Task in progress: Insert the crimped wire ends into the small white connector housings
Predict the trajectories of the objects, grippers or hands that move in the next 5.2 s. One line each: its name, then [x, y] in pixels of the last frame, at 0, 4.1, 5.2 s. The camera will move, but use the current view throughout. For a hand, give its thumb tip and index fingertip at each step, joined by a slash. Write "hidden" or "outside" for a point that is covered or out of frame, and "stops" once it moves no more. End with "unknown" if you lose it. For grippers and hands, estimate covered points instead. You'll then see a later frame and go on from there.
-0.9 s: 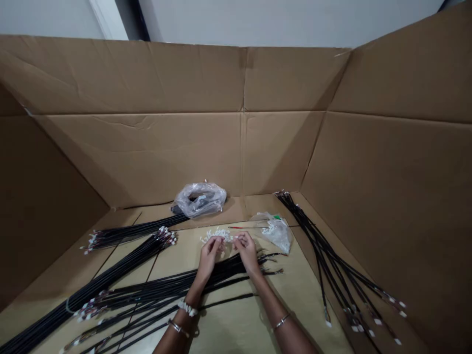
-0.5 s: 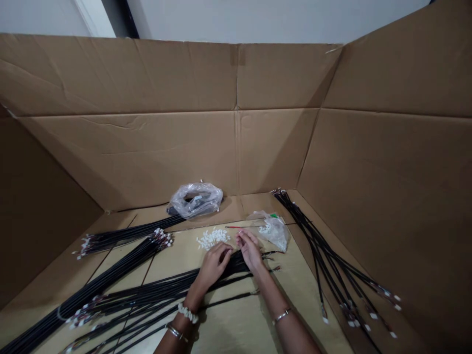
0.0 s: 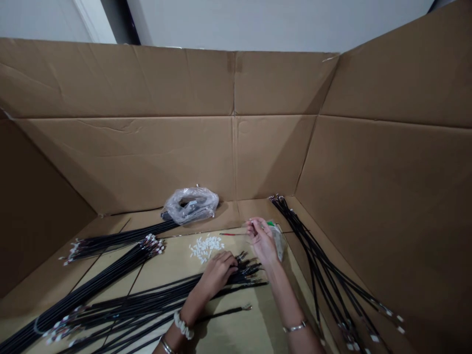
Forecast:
black cable with colored wire ends: [221, 279] hidden [202, 218]
right hand: [257, 216]/[253, 213] [211, 211]/[209, 211] [214, 213]/[211, 218]

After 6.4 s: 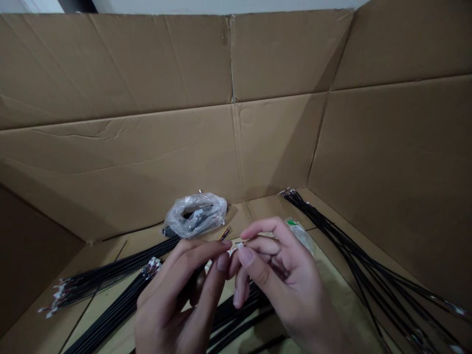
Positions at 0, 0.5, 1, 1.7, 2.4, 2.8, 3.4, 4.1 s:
black cable with colored wire ends: [222, 239] [213, 242] [211, 243] stops
small white connector housing: [240, 246] [234, 252] [233, 254] [233, 252] [237, 255] [234, 258] [232, 257] [230, 256]
left hand: [222, 257]/[232, 255] [214, 261]/[227, 259] [213, 262]/[225, 260] [215, 261]/[227, 262] [212, 262]/[222, 267] [213, 262]/[225, 268] [213, 261]/[224, 260] [212, 261]/[225, 261]
right hand: [237, 243]/[239, 246] [231, 255]/[234, 264] [226, 253]/[231, 265] [230, 256]/[237, 256] [239, 249]/[237, 254] [235, 250]/[232, 258] [233, 253]/[230, 262] [224, 255]/[231, 265]

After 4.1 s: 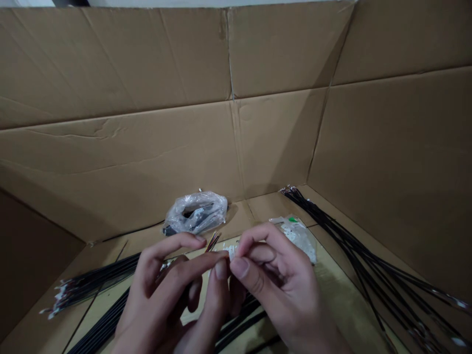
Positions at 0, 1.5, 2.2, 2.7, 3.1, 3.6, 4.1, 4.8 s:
black cable with colored wire ends: [211, 245] [244, 261] [243, 258] [231, 263] [233, 262] [234, 253] [219, 251] [201, 286]
small white connector housing: [232, 255] [270, 282] [266, 274] [260, 269] [259, 274] [259, 273] [238, 258] [198, 346]
left hand: [214, 260]/[227, 260] [226, 279]/[244, 282] [225, 276]/[246, 279] [217, 268]/[229, 263] [217, 260]/[231, 285] [225, 262]/[236, 277] [225, 241]/[223, 245] [225, 266]/[209, 270]
right hand: [226, 254]/[234, 264] [252, 249]/[245, 243] [250, 242]/[243, 245] [237, 248]/[243, 250] [238, 243]/[238, 250] [224, 257]/[235, 257] [227, 236]/[227, 241] [223, 273]/[217, 280]

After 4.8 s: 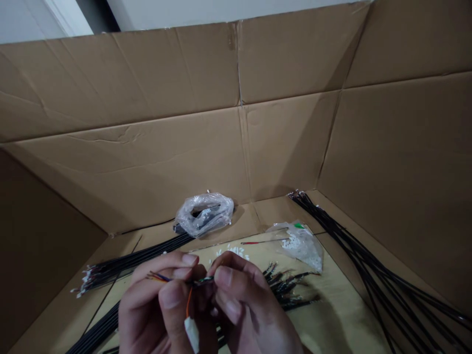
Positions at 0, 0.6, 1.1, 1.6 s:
black cable with colored wire ends: [198, 282] [179, 308] [192, 291] [213, 278]
small white connector housing: [192, 333] [190, 342] [189, 350] [226, 314]
left hand: [219, 267]/[206, 269] [164, 294]/[162, 307] [168, 282]/[184, 296] [192, 261]/[208, 277]
right hand: [217, 273]/[213, 279] [204, 302]/[203, 300] [219, 271]/[212, 287] [231, 272]/[222, 241]

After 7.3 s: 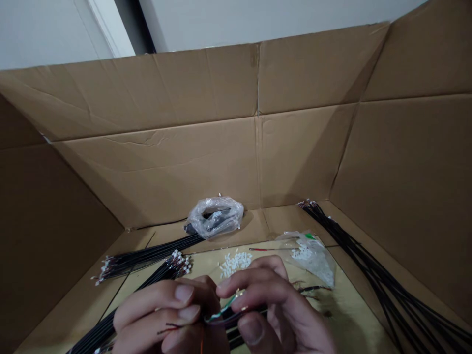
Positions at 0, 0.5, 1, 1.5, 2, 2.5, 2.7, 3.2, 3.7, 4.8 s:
black cable with colored wire ends: [210, 319] [210, 317] [212, 311] [209, 309] [214, 303] [233, 288] [240, 288] [212, 277] [231, 288] [240, 286]
small white connector housing: hidden hidden hidden hidden outside [260, 323] [258, 322] [206, 288] [240, 304] [256, 298]
left hand: [177, 325]/[188, 321] [178, 309]/[193, 313] [194, 314]/[195, 314] [190, 299]/[196, 312] [192, 290]/[202, 299] [226, 279]/[230, 286] [226, 278]/[234, 289] [203, 269]/[200, 280] [220, 267]/[225, 293] [241, 267]/[230, 295]
right hand: [239, 320]/[225, 309] [228, 309]/[226, 306] [229, 313]/[239, 304] [234, 298]/[235, 288] [239, 297]/[241, 286] [245, 285]/[251, 294] [247, 285]/[252, 297] [226, 292]/[225, 288] [246, 285]/[245, 287] [261, 252]/[250, 256]

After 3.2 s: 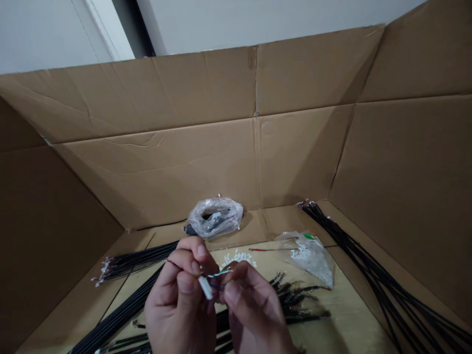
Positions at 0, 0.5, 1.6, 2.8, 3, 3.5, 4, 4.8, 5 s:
black cable with colored wire ends: [211, 276] [230, 286] [239, 285] [241, 279] [239, 282] [229, 280] [233, 273] [234, 268] [231, 268]
small white connector housing: [206, 287] [238, 302] [254, 296] hidden hidden hidden hidden hidden hidden
small white connector housing: hidden hidden hidden [270, 271] [271, 271] [259, 270] [267, 265] [265, 264] [263, 265]
left hand: [202, 268]/[200, 280] [219, 266]/[224, 292] [239, 266]/[229, 293] [225, 269]/[250, 279] [242, 270]/[254, 281] [238, 266]/[248, 284] [240, 267]/[250, 284] [267, 263]/[251, 260] [258, 263]/[250, 266]
right hand: [225, 290]/[224, 287] [244, 283]/[244, 285] [259, 251]/[249, 255] [266, 268]/[267, 286] [271, 268]/[271, 286] [256, 267]/[264, 277] [262, 259]/[267, 268] [260, 257]/[253, 254] [260, 256]/[260, 263]

